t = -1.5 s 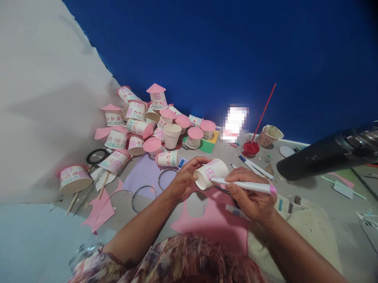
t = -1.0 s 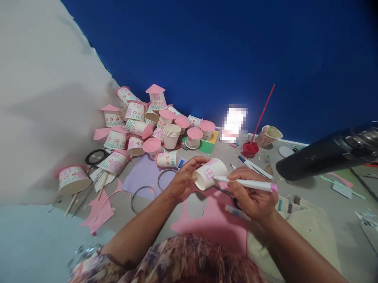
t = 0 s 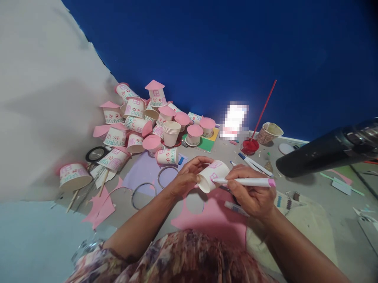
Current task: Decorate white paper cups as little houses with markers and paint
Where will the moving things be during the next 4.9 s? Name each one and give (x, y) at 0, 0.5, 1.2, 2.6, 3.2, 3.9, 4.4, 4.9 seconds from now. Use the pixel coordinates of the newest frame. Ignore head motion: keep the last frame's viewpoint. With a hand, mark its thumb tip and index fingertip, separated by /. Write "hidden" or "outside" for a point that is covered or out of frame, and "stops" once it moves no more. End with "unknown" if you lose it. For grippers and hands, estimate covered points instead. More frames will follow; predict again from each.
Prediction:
white paper cup with drawn windows: (213, 175) (213, 177) (213, 176) (213, 177) (213, 176) (213, 175) (210, 179) (204, 193)
white marker with pink end: (245, 182) (248, 183) (248, 184) (247, 185) (245, 184) (246, 180) (251, 166) (220, 175)
left hand: (203, 181)/(211, 162) (204, 183)/(213, 164) (202, 180)/(212, 163) (203, 184)/(213, 163) (202, 184)/(212, 162) (204, 184)/(211, 162) (195, 175)/(212, 164) (199, 172)/(220, 183)
right hand: (230, 179)/(226, 184) (232, 181)/(227, 187) (232, 182)/(229, 189) (230, 180)/(227, 184) (230, 180)/(227, 187) (232, 175)/(228, 184) (238, 164)/(231, 161) (215, 225)/(208, 167)

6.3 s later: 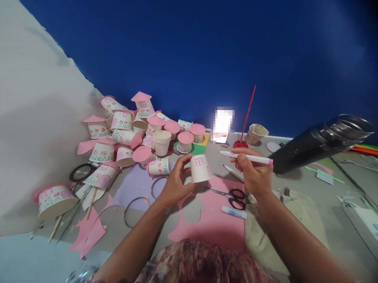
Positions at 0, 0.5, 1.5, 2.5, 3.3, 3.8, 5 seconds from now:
white marker with pink end: (247, 157) (252, 168) (263, 176) (275, 194) (244, 166) (256, 165) (251, 170)
pink marker cap: (224, 146) (224, 146) (224, 146) (224, 146) (224, 146) hidden (230, 163)
left hand: (198, 182)/(193, 157) (202, 179)/(195, 158) (201, 176)/(202, 161) (222, 195)/(221, 201) (236, 190)/(236, 196) (228, 147)/(225, 149) (233, 163)/(236, 162)
right hand: (238, 154)/(232, 152) (261, 175)/(243, 161) (260, 178)/(249, 173) (275, 199)/(267, 193) (241, 168)/(242, 173) (250, 165)/(247, 170) (254, 171)/(244, 169)

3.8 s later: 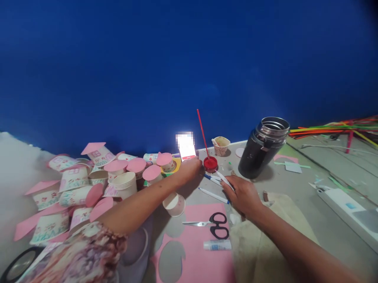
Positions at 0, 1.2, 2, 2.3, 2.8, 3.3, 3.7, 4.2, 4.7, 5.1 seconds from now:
white paper cup with drawn windows: (174, 204) (174, 204) (174, 204) (174, 204) (174, 204) (174, 204) (174, 204) (174, 204) (174, 198) (171, 189)
white marker with pink end: (226, 182) (214, 194) (213, 196) (215, 193) (209, 185) (198, 198) stops
pink marker cap: hidden (195, 191) (205, 196) (201, 188) (197, 178) (191, 185) (187, 191) stops
white marker with teal end: (215, 181) (215, 181) (215, 181) (215, 181) (218, 186) (220, 191) (236, 196) (244, 194) (232, 198) (229, 192)
dark blue-teal marker cap: (207, 177) (207, 177) (207, 177) (207, 177) (207, 177) (204, 179) (216, 204) (207, 204) (217, 204) (217, 204)
left hand: (200, 168)/(199, 171) (198, 190)/(201, 188) (204, 195)/(211, 198) (204, 191)/(210, 194) (198, 178)/(200, 180) (202, 179)/(209, 170) (218, 208)/(219, 218) (206, 212)/(208, 203) (178, 215)/(174, 192) (174, 204)/(163, 178)
right hand: (222, 183)/(223, 187) (220, 192)/(214, 191) (213, 199)/(213, 198) (217, 192)/(214, 192) (225, 188)/(228, 192) (223, 191)/(227, 198) (221, 200)/(220, 209) (229, 186)/(223, 191) (220, 195)/(217, 195) (219, 193)/(217, 189)

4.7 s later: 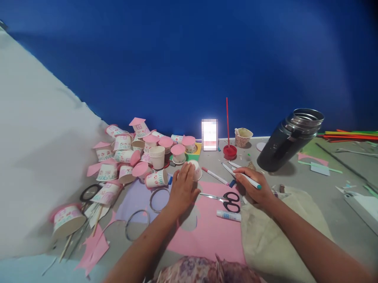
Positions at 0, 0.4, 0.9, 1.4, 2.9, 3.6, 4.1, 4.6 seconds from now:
white paper cup with drawn windows: (194, 171) (192, 162) (181, 191) (166, 201) (173, 187) (172, 187) (175, 188) (179, 187)
white marker with teal end: (247, 179) (245, 174) (216, 182) (221, 190) (214, 206) (216, 207) (219, 204) (223, 202)
left hand: (196, 185)/(195, 166) (195, 174)/(188, 153) (196, 207)/(191, 168) (188, 209)/(188, 174) (191, 207)/(191, 174) stops
right hand: (237, 173)/(233, 175) (236, 172)/(233, 170) (205, 212)/(208, 168) (209, 205)/(216, 167) (210, 206)/(205, 206) (213, 206)/(207, 206) (215, 203)/(209, 201) (217, 202)/(213, 201)

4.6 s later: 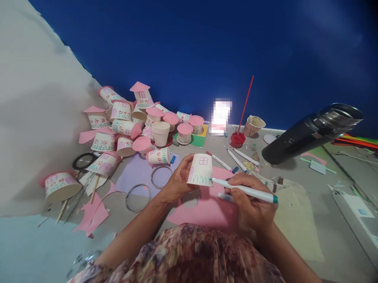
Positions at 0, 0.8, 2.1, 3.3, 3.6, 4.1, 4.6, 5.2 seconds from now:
white paper cup with drawn windows: (201, 170) (208, 178) (203, 175) (206, 169) (207, 169) (207, 170) (205, 169) (214, 178)
white marker with teal end: (246, 190) (227, 174) (241, 203) (254, 199) (254, 199) (255, 194) (256, 194) (235, 173)
left hand: (203, 189)/(198, 157) (208, 204)/(207, 160) (197, 190)/(208, 160) (203, 188)/(200, 155) (206, 189)/(202, 156) (207, 189)/(202, 155) (207, 190)/(202, 155) (208, 201)/(211, 158)
right hand: (232, 189)/(229, 187) (207, 203)/(220, 161) (226, 203)/(218, 200) (241, 200)/(233, 194) (241, 198)/(233, 193) (243, 195)/(237, 190) (246, 196)/(237, 190) (213, 199)/(225, 161)

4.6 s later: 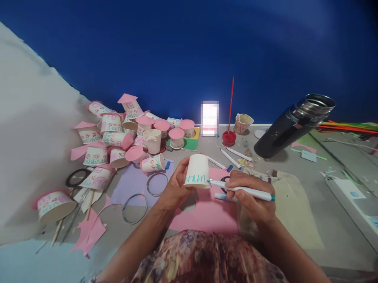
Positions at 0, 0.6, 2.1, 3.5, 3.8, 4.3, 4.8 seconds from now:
white paper cup with drawn windows: (197, 171) (205, 180) (201, 176) (200, 175) (202, 176) stops
white marker with teal end: (243, 190) (224, 172) (237, 199) (246, 198) (245, 193) (251, 186) (232, 174)
left hand: (199, 193)/(194, 158) (200, 203)/(201, 160) (199, 195)/(197, 162) (199, 196)/(191, 161) (200, 197)/(194, 162) (199, 197)/(193, 163) (198, 193)/(196, 160)
right hand: (234, 194)/(226, 189) (206, 200)/(214, 162) (224, 200)/(216, 198) (234, 199)/(225, 197) (233, 195)/(224, 190) (242, 186)/(233, 181) (213, 194)/(216, 166)

